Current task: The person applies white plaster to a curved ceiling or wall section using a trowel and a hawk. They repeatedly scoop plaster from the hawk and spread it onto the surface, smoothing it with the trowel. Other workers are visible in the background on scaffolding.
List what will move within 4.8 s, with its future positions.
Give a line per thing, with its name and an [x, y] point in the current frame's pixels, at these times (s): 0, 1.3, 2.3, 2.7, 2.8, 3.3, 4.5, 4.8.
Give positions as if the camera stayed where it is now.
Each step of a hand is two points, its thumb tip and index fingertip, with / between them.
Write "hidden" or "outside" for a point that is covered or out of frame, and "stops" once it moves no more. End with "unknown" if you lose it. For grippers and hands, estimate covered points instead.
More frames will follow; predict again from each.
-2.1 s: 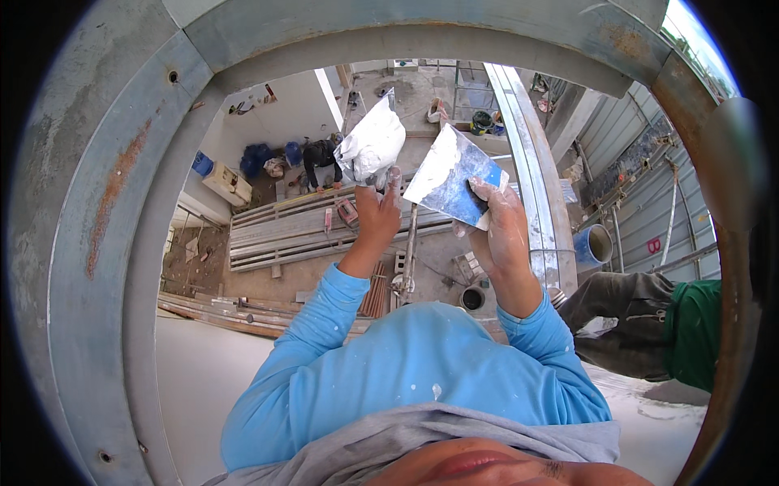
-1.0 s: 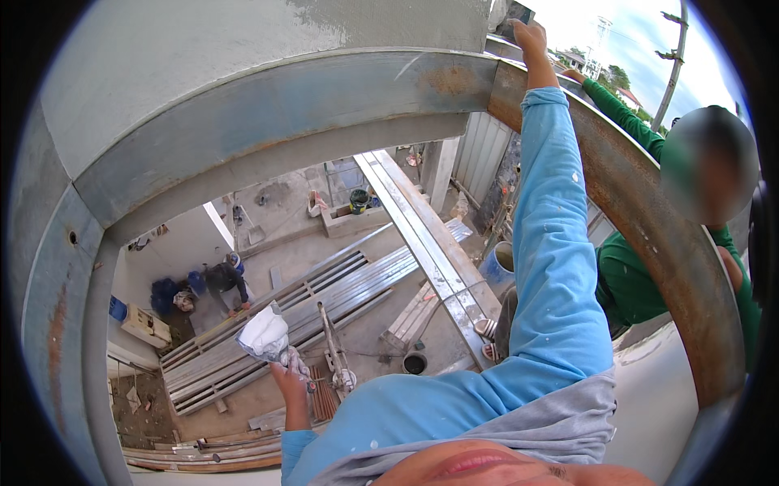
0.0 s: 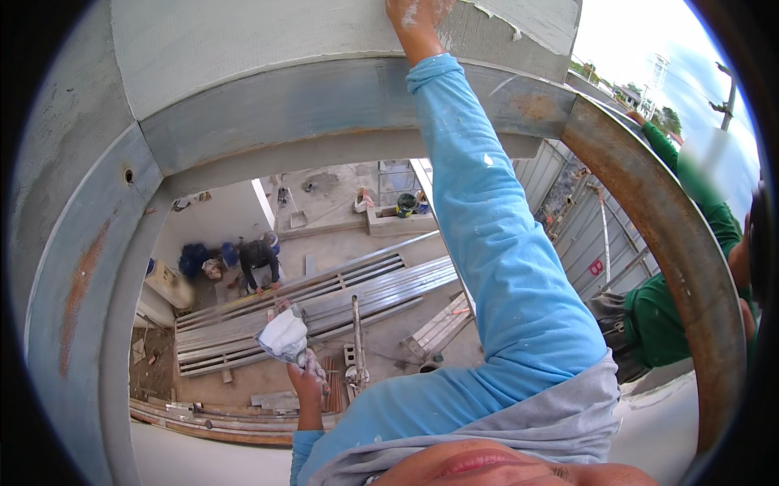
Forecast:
wide putty knife loaded with white plaster: [284, 335] [279, 364] [323, 329] [299, 350] [295, 349] [304, 342] [335, 267] [303, 274]
blue rectangular steel plaster scraper: hidden hidden [565, 48] outside [303, 1] outside [456, 82] [383, 252]
left hand: [309, 358]/[303, 354] [311, 380]/[298, 369] [340, 357]/[335, 357] [322, 376]/[315, 375] [319, 374]/[312, 374] [323, 368]/[319, 367] [374, 295]/[366, 291] [338, 298]/[328, 289]
right hand: outside outside [554, 45]/[563, 49] outside [303, 17]/outside outside/[525, 6] [474, 77]/[464, 77] [407, 238]/[396, 240]

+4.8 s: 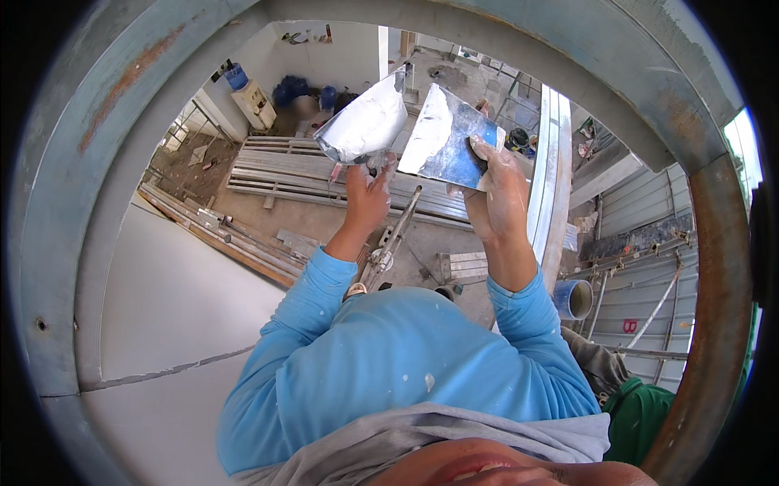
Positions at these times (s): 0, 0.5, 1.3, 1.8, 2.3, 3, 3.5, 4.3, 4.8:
wide putty knife loaded with white plaster: [365, 125] [378, 164] [323, 188] [340, 182] [348, 177] [360, 180] [362, 190] [395, 163] [386, 180]
left hand: [387, 166]/[383, 152] [359, 178]/[365, 149] [348, 221]/[341, 214] [358, 214]/[352, 207] [365, 212]/[361, 202] [378, 216]/[374, 210] [381, 227]/[375, 222] [401, 200]/[398, 195] [391, 220]/[387, 213]

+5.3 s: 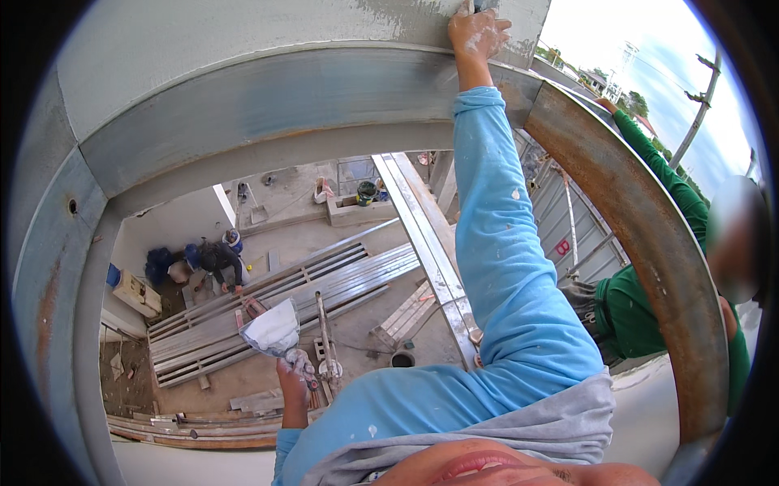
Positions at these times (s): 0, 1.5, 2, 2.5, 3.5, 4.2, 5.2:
wide putty knife loaded with white plaster: [273, 329] [247, 355] [250, 351] [248, 345] [246, 347] [238, 360] [237, 360]
blue rectangular steel plaster scraper: [478, 6] [223, 7] [540, 41] outside outside [538, 11] outside
left hand: [300, 353]/[296, 353] [280, 380]/[267, 377] [275, 378]/[267, 375] [279, 372]/[269, 371] [276, 373]/[268, 374] [270, 384]/[260, 384] [270, 384]/[260, 382]
right hand: [467, 8]/[489, 4] [221, 24]/outside [534, 43]/[537, 50] [317, 9]/outside outside/[516, 3] [530, 19]/[534, 21] outside

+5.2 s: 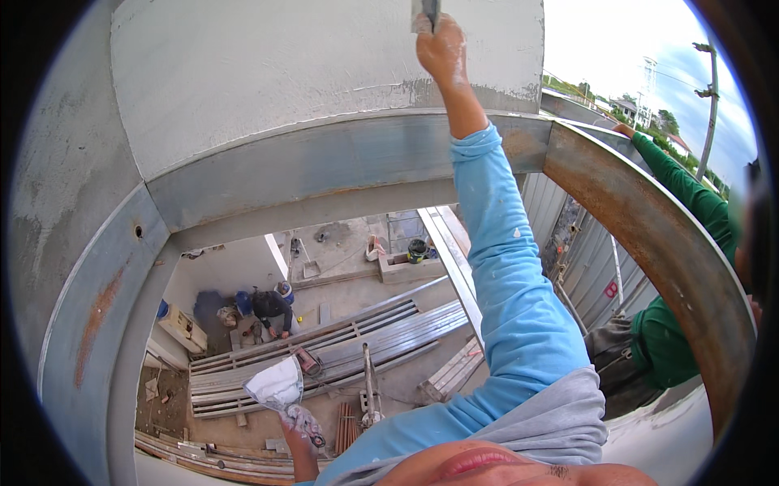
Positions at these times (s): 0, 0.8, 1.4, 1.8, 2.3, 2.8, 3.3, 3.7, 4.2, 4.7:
wide putty knife loaded with white plaster: [276, 384] [290, 386] [283, 378] [291, 371] [293, 375] [322, 368] [324, 351] [319, 354] [304, 373] [289, 370]
blue rectangular steel plaster scraper: [425, 13] [461, 0] outside [492, 4] outside [449, 8] [482, 18] outside outside outside
left hand: [304, 410]/[294, 406] [317, 407]/[307, 406] [310, 407]/[298, 403] [317, 400]/[306, 395] [319, 401]/[308, 395] [350, 395]/[337, 387] [349, 381]/[334, 368] [344, 383]/[326, 369] [333, 397]/[315, 387] [316, 397]/[301, 388]
right hand: [426, 17]/[430, 19] outside outside [484, 12]/[498, 7] outside outside [504, 29]/[485, 10] outside outside outside

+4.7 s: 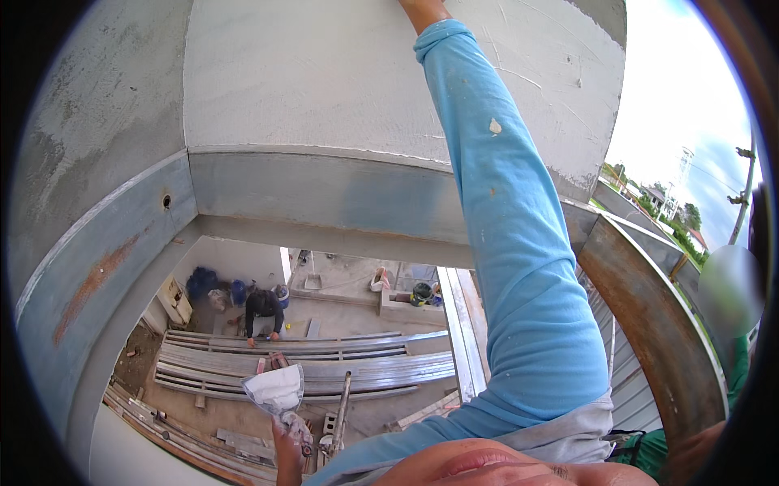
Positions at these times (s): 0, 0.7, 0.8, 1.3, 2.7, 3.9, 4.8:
wide putty knife loaded with white plaster: [276, 390] [283, 386] [291, 383] [263, 401] [272, 399] [297, 398] [270, 412]
blue rectangular steel plaster scraper: [612, 53] [619, 79] [611, 78] hidden hidden [602, 104] [484, 83]
left hand: [298, 423]/[284, 409] [303, 418]/[294, 410] [309, 415]/[299, 407] [289, 431]/[275, 421] [294, 431]/[283, 420] [313, 432]/[303, 423] [290, 446]/[279, 435]
right hand: outside [610, 78]/[614, 80] [606, 78]/[611, 81] outside [504, 24]/[511, 26] [587, 110]/[593, 113] [469, 77]/[476, 74]

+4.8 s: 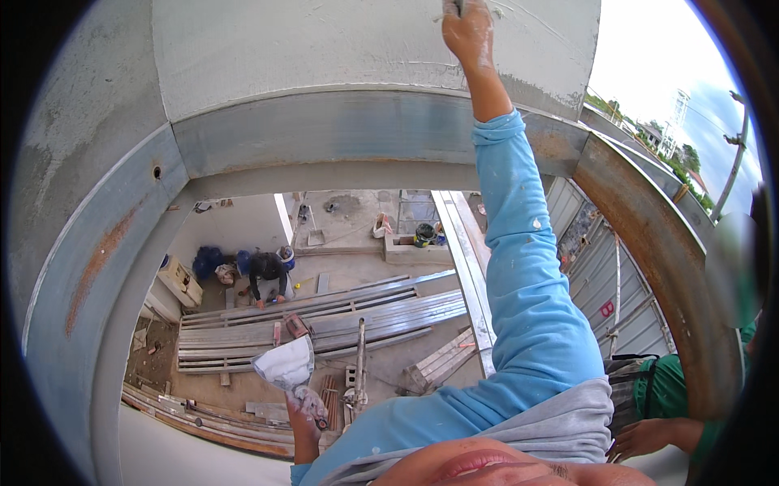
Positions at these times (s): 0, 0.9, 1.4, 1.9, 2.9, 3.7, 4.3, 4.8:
wide putty knife loaded with white plaster: [286, 363] [291, 350] [276, 310] [386, 262] [340, 282] [256, 356] [291, 334] [553, 122]
blue rectangular steel plaster scraper: [455, 7] [361, 46] [294, 89] [424, 147] [561, 100] [394, 24] [550, 125] [486, 366]
left hand: [310, 396]/[298, 387] [321, 378]/[310, 374] [302, 350]/[297, 329] [383, 315]/[395, 282] [346, 333]/[355, 309] [274, 389]/[279, 389] [311, 359]/[300, 338] [515, 107]/[524, 88]
right hand: [439, 2]/outside [389, 2]/outside [287, 105]/[285, 102] [434, 168]/[427, 158] [567, 117]/[565, 116] [372, 43]/[387, 29] [547, 138]/[544, 130] [490, 370]/[489, 363]

